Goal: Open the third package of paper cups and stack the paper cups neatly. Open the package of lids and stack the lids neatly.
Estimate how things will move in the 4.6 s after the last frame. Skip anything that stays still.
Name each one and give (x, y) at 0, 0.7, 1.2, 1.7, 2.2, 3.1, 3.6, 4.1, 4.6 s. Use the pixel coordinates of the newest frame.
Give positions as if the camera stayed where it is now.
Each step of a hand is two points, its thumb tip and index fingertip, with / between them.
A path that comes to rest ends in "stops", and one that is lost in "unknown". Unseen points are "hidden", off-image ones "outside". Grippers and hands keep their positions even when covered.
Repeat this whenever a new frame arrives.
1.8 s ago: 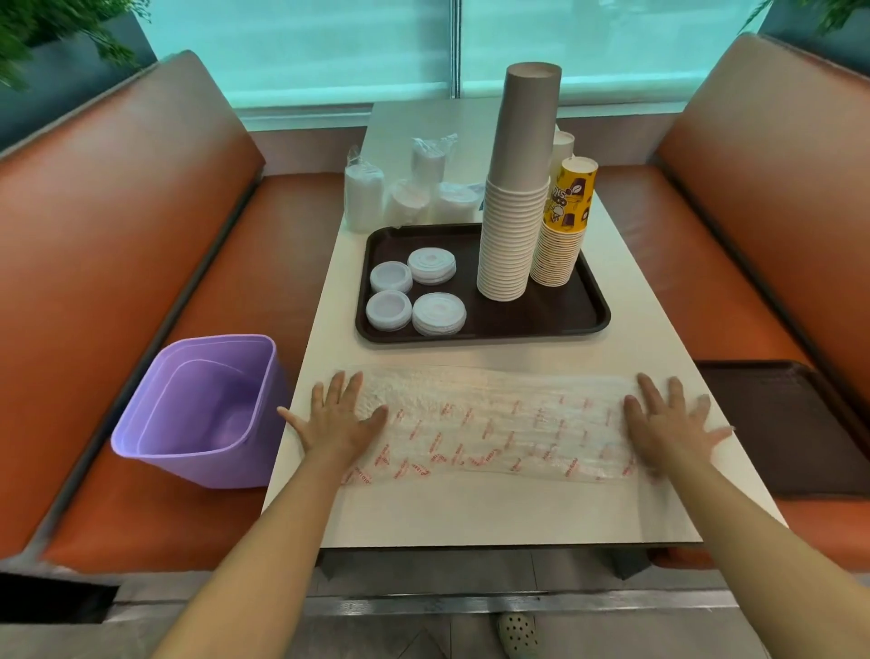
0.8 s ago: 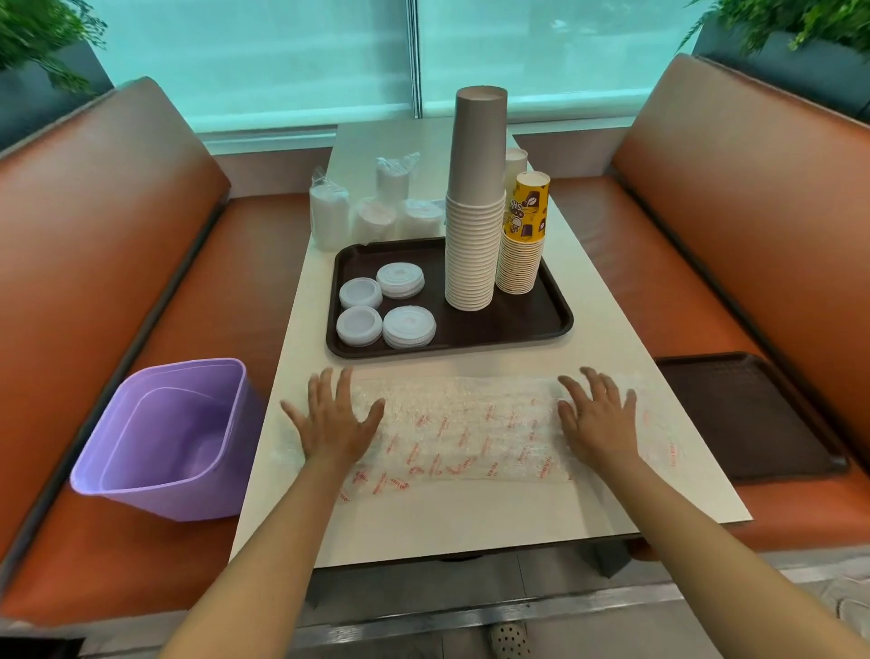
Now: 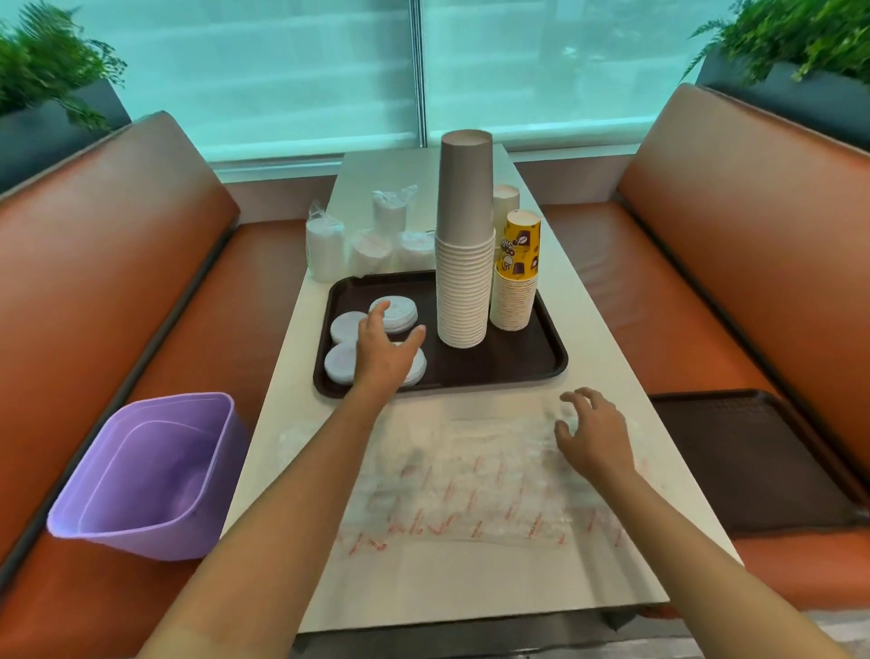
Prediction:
tall stack of white paper cups: (465, 247) (492, 255) (528, 261) stops
clear plastic sleeve with red print: (469, 486) (469, 486) (469, 486) (482, 487) (467, 493) (435, 492) stops
left hand: (427, 326)/(389, 299) (513, 288)/(463, 254) (523, 319)/(477, 283) (394, 446)/(387, 419) (326, 442)/(310, 417) (367, 267)/(368, 261) (396, 220)/(398, 219) (412, 246)/(411, 240) (408, 250)/(411, 244)
right hand: (558, 422)/(561, 399) (532, 395)/(524, 369) (540, 409)/(532, 390) (553, 429)/(564, 406) (579, 436)/(592, 413) (412, 288)/(411, 280) (427, 249)/(436, 245) (431, 249)/(448, 247) (421, 250)/(441, 244)

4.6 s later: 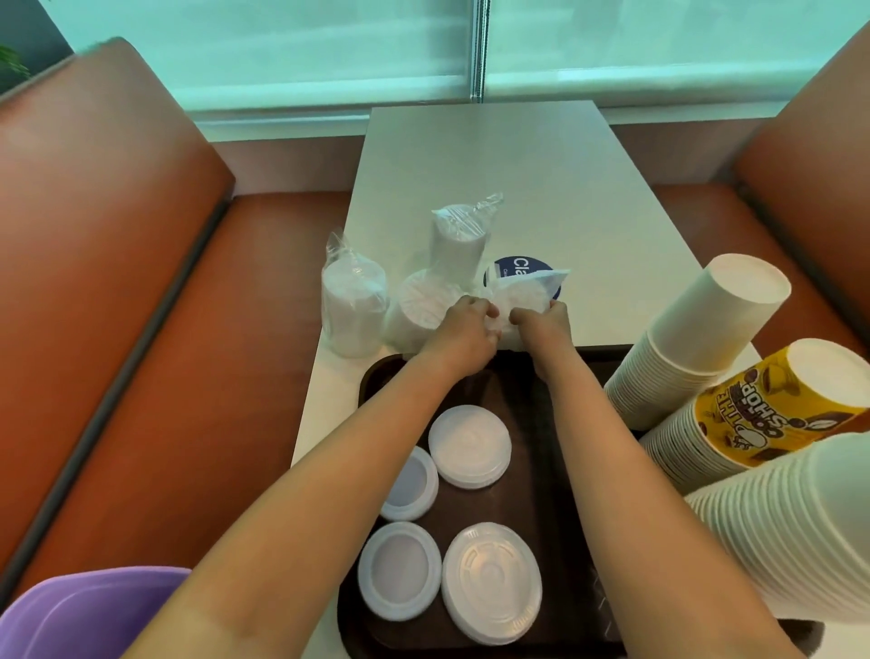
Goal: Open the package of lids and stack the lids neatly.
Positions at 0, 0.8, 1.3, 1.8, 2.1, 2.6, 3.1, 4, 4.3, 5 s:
translucent plastic lid bag: (517, 306) (503, 488) (507, 560) (467, 559) (512, 656) outside outside (528, 658) outside outside
left hand: (495, 329)/(496, 311) (499, 462)/(502, 423) (479, 558)/(454, 489) (424, 570)/(408, 514) outside/(477, 561) outside/(452, 583) (458, 608)/(447, 532) (505, 645)/(485, 525) outside/(547, 591) (490, 614)/(493, 555)
right hand: (512, 320)/(539, 302) (537, 538)/(522, 448) (628, 491)/(631, 504) (607, 560)/(584, 476) (625, 539)/(595, 537) (626, 587)/(652, 519) outside outside/(564, 581) outside/(573, 581) (652, 649)/(649, 576)

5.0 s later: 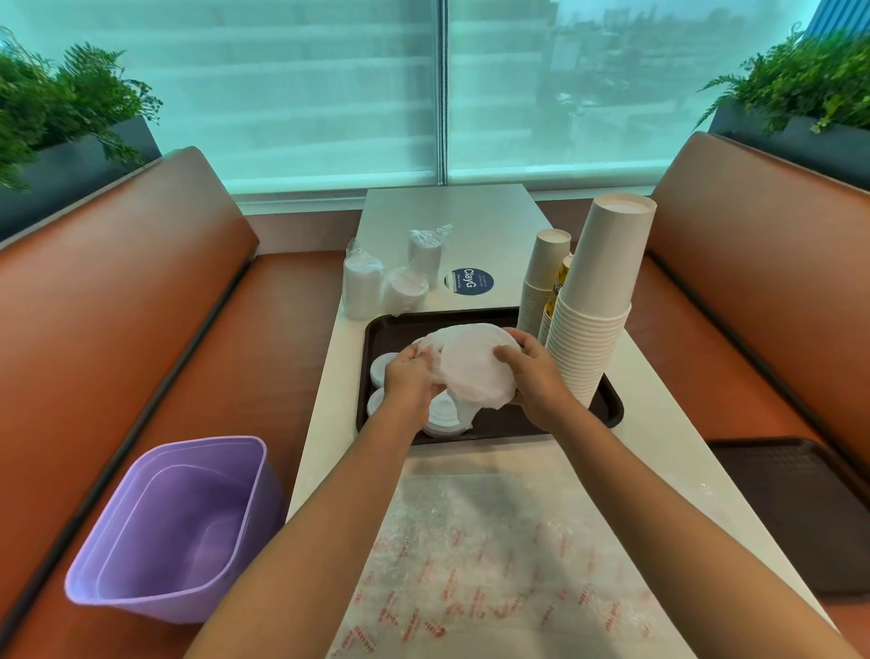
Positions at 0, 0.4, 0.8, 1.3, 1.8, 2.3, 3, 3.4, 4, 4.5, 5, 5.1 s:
translucent plastic lid bag: (472, 368) (487, 354) (486, 354) (496, 395) (506, 413) (500, 408) (491, 410) (488, 405) (484, 401) (482, 358) (489, 340) (488, 338)
round white plastic lids: hidden hidden hidden (497, 368) (488, 382) (478, 381) (483, 387) (476, 378) (460, 372) (413, 314) (438, 341) (438, 342)
left hand: (432, 354)/(435, 344) (444, 364)/(459, 324) (480, 379)/(458, 341) (496, 368)/(473, 339) (492, 379)/(468, 361) (481, 376)/(457, 361) (483, 381)/(461, 358) (473, 376)/(466, 362) (457, 368)/(444, 350) (408, 321)/(399, 311) (437, 359)/(451, 332) (445, 369)/(453, 336)
right hand: (495, 351)/(497, 332) (516, 338)/(518, 327) (500, 336)/(508, 320) (505, 363)/(511, 343) (534, 372)/(512, 366) (537, 367)/(510, 366) (521, 370)/(497, 369) (522, 372)/(498, 366) (494, 371)/(501, 354) (502, 346)/(512, 333) (505, 333)/(523, 322) (504, 332)/(523, 321)

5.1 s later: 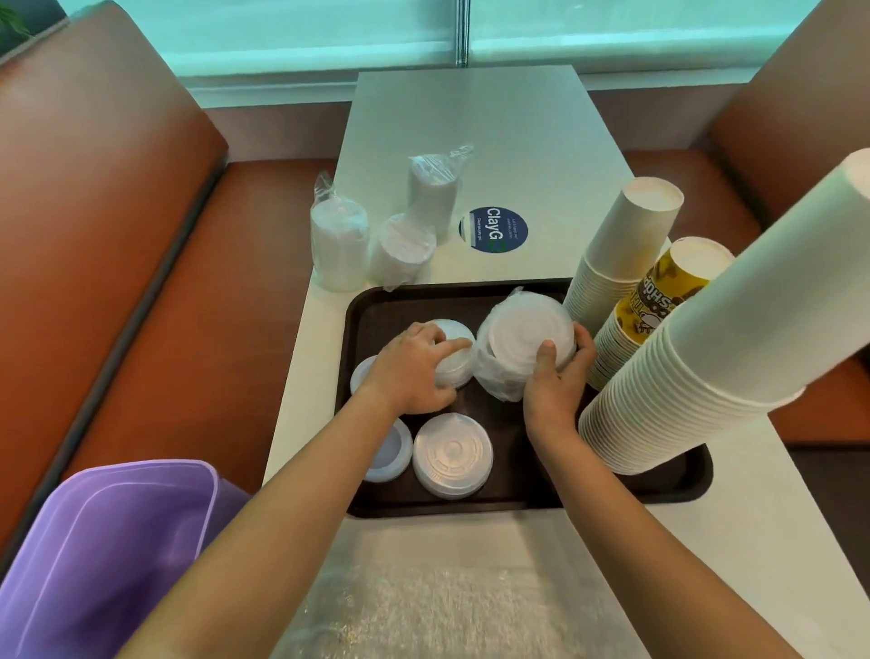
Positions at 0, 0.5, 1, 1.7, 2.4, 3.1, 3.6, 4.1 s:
translucent plastic lid bag: (521, 345) (520, 346) (501, 345) (497, 344) (486, 351) (500, 340) (521, 337) (526, 337)
round white plastic lids: hidden hidden hidden (501, 332) (488, 333) (449, 288) (442, 323) (453, 334)
left hand: (456, 385)/(469, 333) (457, 381)/(462, 304) (486, 304)/(476, 270) (505, 336)/(484, 287) (480, 331)/(474, 287) (440, 287)/(439, 268) (441, 356)/(450, 317) (463, 388)/(474, 303)
right hand: (546, 341)/(575, 322) (549, 344)/(574, 329) (530, 340)/(552, 316) (544, 335)/(529, 315) (511, 344)/(530, 319) (522, 353)/(551, 320) (546, 354)/(578, 326) (549, 355)/(580, 328)

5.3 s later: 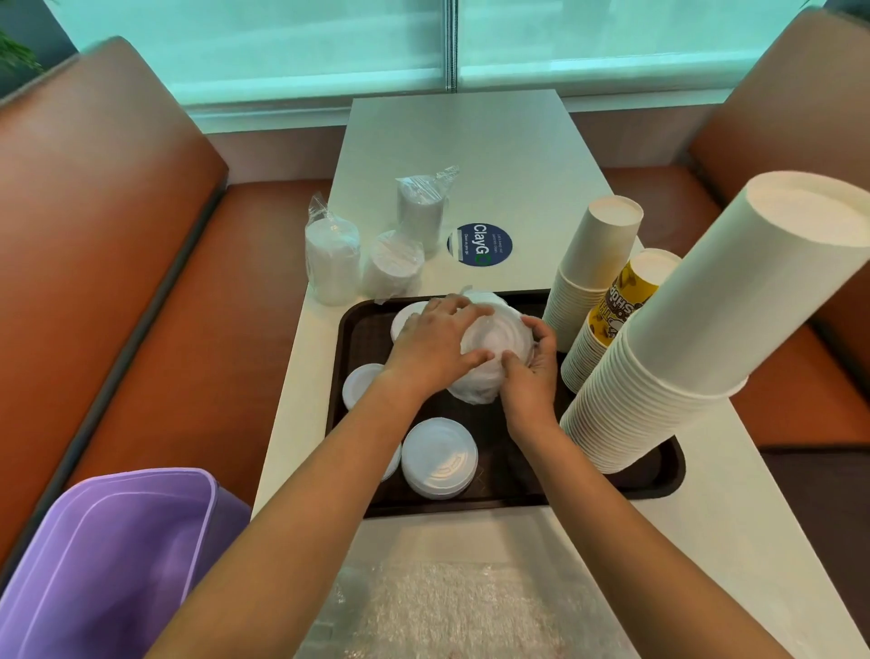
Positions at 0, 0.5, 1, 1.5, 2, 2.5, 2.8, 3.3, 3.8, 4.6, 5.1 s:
translucent plastic lid bag: (487, 351) (476, 357) (473, 370) (488, 380) (492, 384) (489, 383) (489, 384) (486, 383) (484, 382) (476, 357) (466, 418)
stack of white plastic lids: (411, 325) (411, 325) (411, 325) (411, 325) (436, 336) (429, 317) (427, 320) (416, 316) stops
round white plastic lids: (493, 340) (482, 340) (450, 318) (430, 313) (436, 329) (427, 310) (424, 312) (413, 306) (412, 308) hidden hidden
left hand: (489, 348)/(486, 303) (475, 329)/(462, 301) (435, 306)/(436, 299) (422, 331)/(444, 303) (461, 370)/(444, 326) (444, 344)/(439, 308) (437, 356)/(433, 299) (433, 348)/(425, 290) (432, 341)/(423, 293) (505, 369)/(483, 336) (440, 382)/(455, 375)
right hand: (505, 356)/(521, 318) (493, 354)/(510, 314) (504, 341)/(507, 331) (519, 355)/(522, 343) (521, 362)/(523, 349) (521, 362)/(522, 348) (522, 362)/(522, 349) (518, 362)/(518, 348) (517, 360)/(517, 347) (506, 339)/(489, 327) (484, 422)/(483, 426)

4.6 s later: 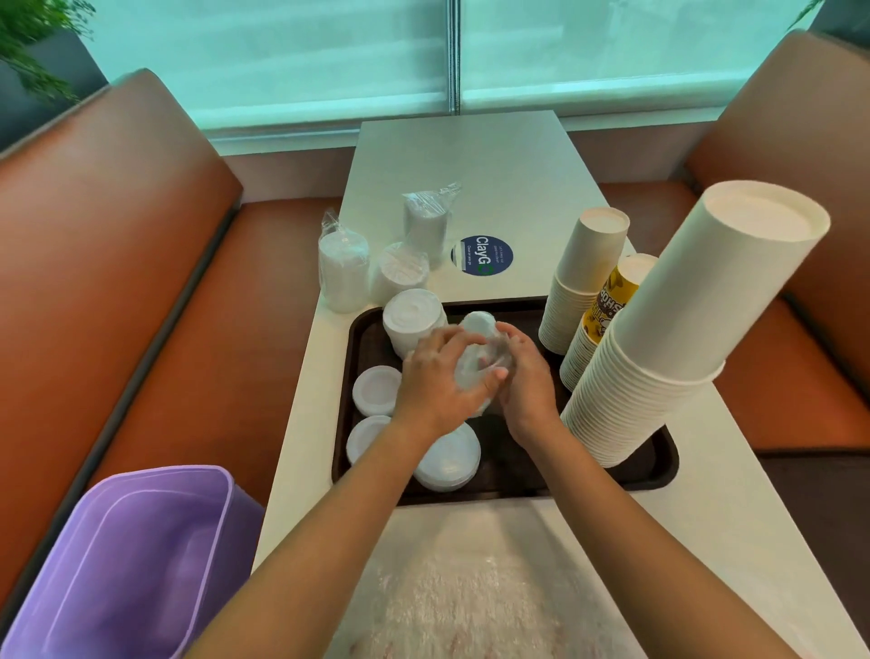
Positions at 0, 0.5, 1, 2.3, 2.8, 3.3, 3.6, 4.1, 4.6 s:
translucent plastic lid bag: (477, 356) (468, 410) (462, 472) (503, 557) (513, 578) outside (493, 641) (467, 644) (496, 556)
left hand: (504, 365)/(484, 336) (444, 376)/(458, 371) (373, 459)/(363, 433) (401, 532)/(413, 502) (445, 601)/(446, 583) (427, 566)/(439, 583) (454, 591)/(449, 579) (439, 538)/(450, 548) (385, 530)/(395, 531)
right hand: (505, 339)/(489, 328) (485, 414)/(484, 418) (557, 442)/(571, 458) (546, 539)/(507, 528) (570, 554)/(548, 537) (525, 577)/(531, 538) (556, 552)/(546, 572) (489, 557)/(489, 502) (619, 506)/(623, 524)

